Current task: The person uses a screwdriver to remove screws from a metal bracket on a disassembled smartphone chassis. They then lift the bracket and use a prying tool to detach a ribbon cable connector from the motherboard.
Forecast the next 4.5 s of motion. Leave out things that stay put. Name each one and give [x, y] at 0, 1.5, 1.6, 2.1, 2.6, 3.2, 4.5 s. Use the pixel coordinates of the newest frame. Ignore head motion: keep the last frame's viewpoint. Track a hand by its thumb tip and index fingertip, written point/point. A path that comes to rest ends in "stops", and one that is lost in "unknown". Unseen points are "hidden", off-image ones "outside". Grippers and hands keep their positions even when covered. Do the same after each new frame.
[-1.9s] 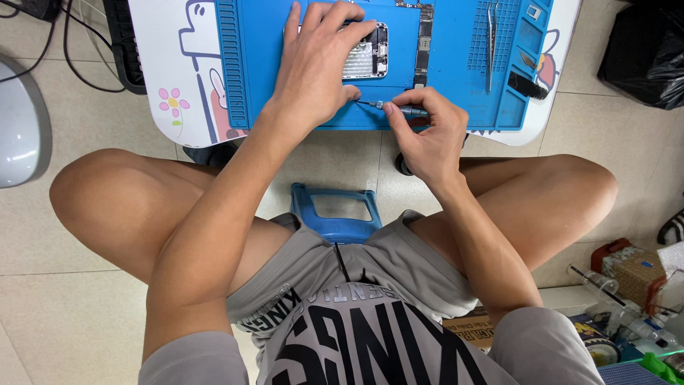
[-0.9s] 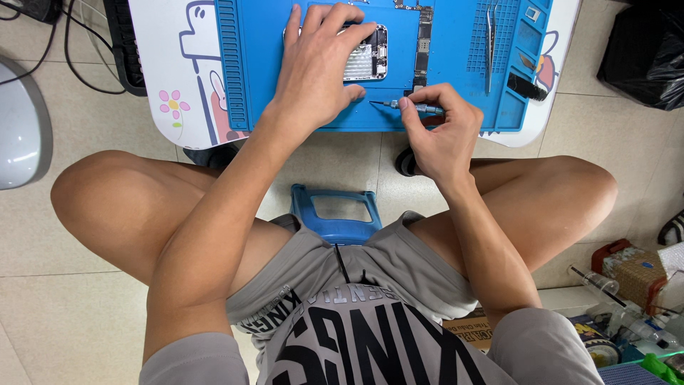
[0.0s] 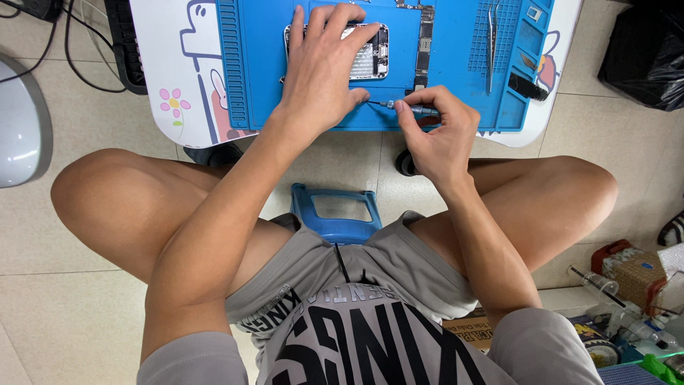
blue precision screwdriver: [413, 108] [432, 46] [429, 45] [427, 44] [425, 43] [424, 45] [415, 50]
left hand: [371, 95]/[375, 24] [382, 79]/[381, 46] [382, 78]/[382, 44] [381, 78]/[380, 34] [382, 78]/[380, 43] stops
right hand: [400, 100]/[403, 103] [414, 41]/[427, 33] [412, 41]/[421, 31] [412, 38]/[418, 36] [410, 37]/[416, 39] [410, 38]/[416, 35] [387, 46]/[416, 35]

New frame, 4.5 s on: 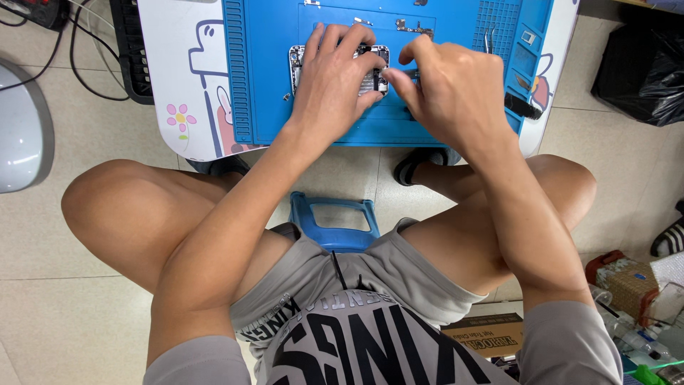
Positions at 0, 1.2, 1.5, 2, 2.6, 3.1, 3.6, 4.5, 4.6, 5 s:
blue precision screwdriver: [413, 73] [412, 74] [413, 73] [432, 69] [423, 73] [414, 101] [406, 100] [408, 99] [408, 98] [413, 96]
left hand: [381, 94]/[380, 66] [379, 96]/[380, 66] [374, 99]/[378, 65] [356, 99]/[376, 62] stops
right hand: [386, 69]/[413, 59] [395, 80]/[405, 59] [396, 82]/[410, 59] [423, 69]/[426, 53] [409, 75]/[415, 56] [400, 101]/[408, 90] [389, 96]/[399, 95] [388, 95]/[398, 92] [389, 95]/[399, 92] [396, 92]/[406, 86]

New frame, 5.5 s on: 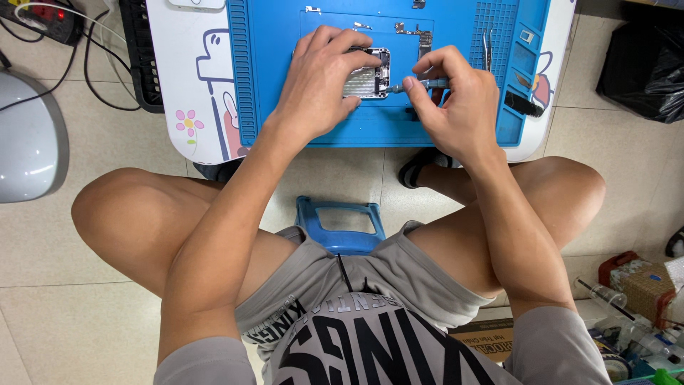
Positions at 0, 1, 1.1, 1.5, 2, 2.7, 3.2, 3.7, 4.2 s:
blue precision screwdriver: [425, 84] [425, 65] [425, 65] [426, 65] [410, 61] hidden hidden [409, 65] [414, 64]
left hand: [357, 101]/[379, 60] [368, 91]/[379, 64] stops
right hand: [408, 78]/[420, 74] [413, 61]/[422, 51] [413, 62]/[423, 51] [412, 61]/[422, 50] [400, 47]/[404, 42] [403, 57]/[398, 42] [393, 50]/[407, 43] [401, 61]/[395, 42] [400, 59]/[404, 43]

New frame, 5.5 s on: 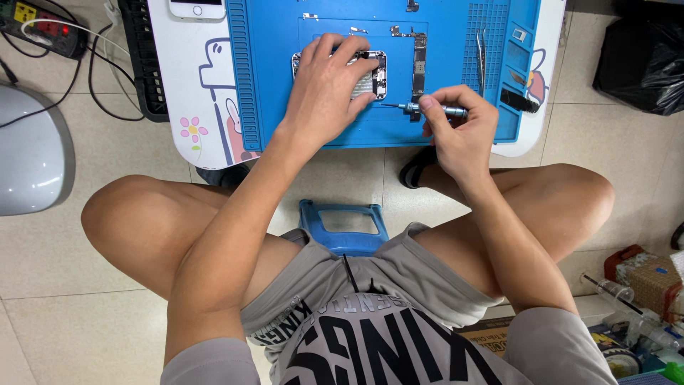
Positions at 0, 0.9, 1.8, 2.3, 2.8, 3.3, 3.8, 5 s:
blue precision screwdriver: [432, 109] [407, 125] [412, 126] [423, 121] [417, 121] [411, 120] [413, 121] [445, 90]
left hand: [373, 98]/[374, 61] [368, 103]/[376, 61] [376, 110]/[379, 50] [376, 106]/[378, 52] [376, 104]/[378, 50] [376, 104]/[378, 54] [373, 106]/[379, 54] [377, 73]/[373, 72]
right hand: [423, 95]/[426, 106] [401, 124]/[402, 117] [407, 123]/[409, 118] [417, 117]/[416, 113] [411, 118]/[410, 114] [404, 118]/[404, 113] [407, 117]/[406, 112] [439, 82]/[441, 86]

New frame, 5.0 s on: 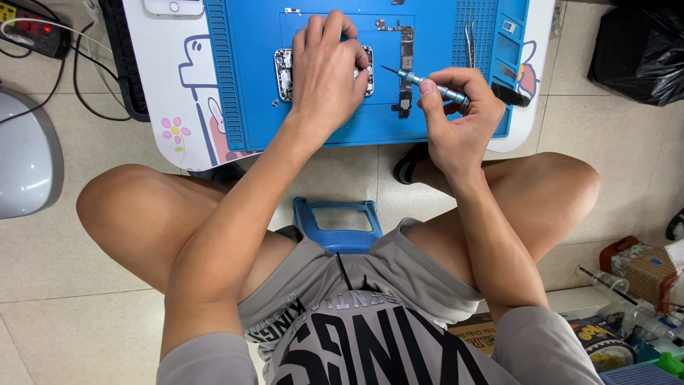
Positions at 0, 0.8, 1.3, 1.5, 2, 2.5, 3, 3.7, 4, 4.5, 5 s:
blue precision screwdriver: [432, 87] [421, 87] [416, 88] [417, 88] [415, 86] [416, 81] [479, 55] [419, 53] [412, 54] [444, 35] [404, 65]
small metal bracket: [367, 72] [367, 72] [367, 72] [367, 72] [367, 72] [365, 72] [379, 47] [370, 60] [366, 66] [398, 46] hidden
left hand: [364, 69]/[360, 68] [359, 65]/[362, 65] [361, 71]/[362, 66] [365, 76]/[362, 66] [368, 84]/[361, 64] [366, 81]/[364, 65] [379, 47]/[376, 42] [373, 72]/[376, 72] [363, 70]/[369, 66] [315, 102]/[324, 48] [320, 80]/[329, 36]
right hand: [426, 78]/[428, 82] [408, 79]/[411, 79] [403, 80]/[403, 80] [406, 80]/[404, 81] [404, 77]/[403, 78] [406, 74]/[404, 76] [485, 45]/[481, 51] [378, 65]/[369, 83] [368, 76]/[356, 72] [398, 45]/[395, 36] [373, 83]/[371, 81]

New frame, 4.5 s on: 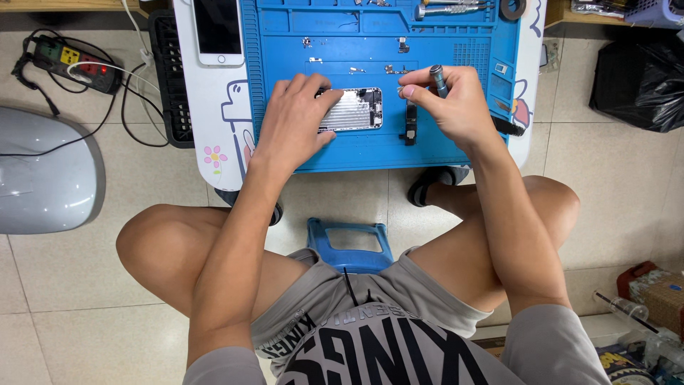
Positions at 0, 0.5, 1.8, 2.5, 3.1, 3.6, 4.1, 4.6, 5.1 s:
blue precision screwdriver: [439, 82] [407, 105] [366, 123] [435, 69] [408, 83] [404, 87] hidden hidden hidden
small metal bracket: [401, 91] hidden hidden [362, 133] stops
left hand: [331, 135]/[339, 91] [336, 117]/[344, 82] [338, 114]/[345, 84] [356, 118]/[360, 91] [368, 121]/[372, 102] stops
right hand: [401, 90]/[398, 83] [380, 119]/[379, 118] [363, 129]/[372, 120] [430, 57]/[420, 70] [391, 79]/[401, 84] [397, 81]/[402, 69] [383, 89]/[376, 72] [375, 84]/[391, 68] [375, 88]/[412, 100]

